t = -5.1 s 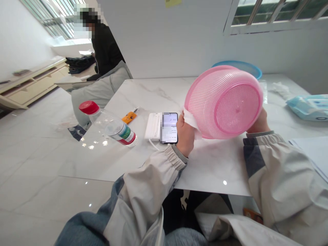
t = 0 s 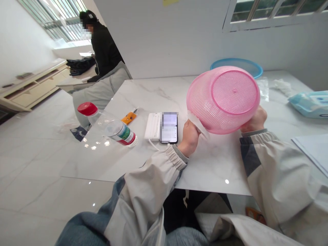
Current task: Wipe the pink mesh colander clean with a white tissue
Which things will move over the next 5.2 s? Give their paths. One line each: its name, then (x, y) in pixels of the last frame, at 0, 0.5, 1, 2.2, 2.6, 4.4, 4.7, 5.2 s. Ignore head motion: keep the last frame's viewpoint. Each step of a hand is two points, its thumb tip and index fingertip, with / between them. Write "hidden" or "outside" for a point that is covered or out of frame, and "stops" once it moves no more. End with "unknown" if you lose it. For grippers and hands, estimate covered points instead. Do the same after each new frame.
pink mesh colander: hidden (230, 97) (233, 96) (227, 99) (227, 99) hidden (235, 91) (234, 92)
white tissue: (198, 125) (204, 127) (206, 125) (209, 135) (210, 135) (208, 123) (204, 126) (209, 117)
left hand: (197, 117)/(198, 123) (200, 117)/(198, 126) (205, 118)/(205, 122) (208, 130)/(204, 128) (208, 131)/(205, 129) (208, 117)/(210, 116) (194, 111)/(209, 116) (213, 119)/(211, 120)

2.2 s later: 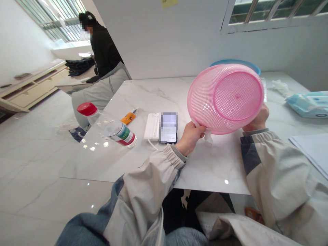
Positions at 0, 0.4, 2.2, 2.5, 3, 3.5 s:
pink mesh colander: (225, 99) (225, 99) hidden (233, 92) (232, 93) (225, 97)
white tissue: (208, 135) (208, 135) (207, 123) (203, 126) (207, 117) (204, 124)
left hand: (206, 130)/(203, 128) (207, 131)/(204, 129) (207, 118)/(208, 117) (193, 111)/(207, 116) (212, 119)/(210, 120) (199, 113)/(206, 126)

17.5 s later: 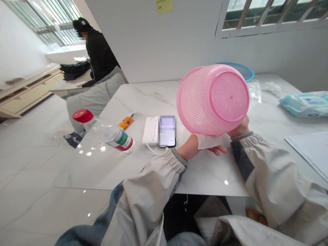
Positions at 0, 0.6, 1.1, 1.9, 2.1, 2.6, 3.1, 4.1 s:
left hand: (224, 140)/(225, 142) (224, 138)/(226, 139) (225, 141)/(226, 142) (221, 136)/(222, 139) (221, 140)/(224, 142) (223, 141)/(226, 144) (223, 140)/(226, 145) (224, 140)/(226, 152)

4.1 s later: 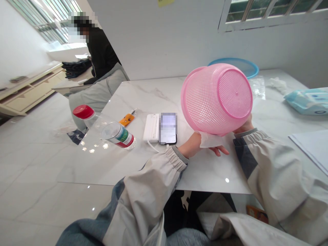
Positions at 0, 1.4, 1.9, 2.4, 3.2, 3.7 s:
pink mesh colander: (217, 99) (216, 99) (217, 96) (211, 95) (216, 96) (218, 94)
left hand: (225, 137)/(227, 149) (223, 137)/(226, 148) (219, 134)/(221, 137) (222, 134)/(224, 136) (221, 133)/(224, 139) (219, 131)/(218, 132)
right hand: (238, 103)/(236, 105) (237, 105)/(235, 103) (243, 102)/(241, 105) (234, 104)/(231, 103) (238, 103)/(236, 102) (242, 101)/(239, 98)

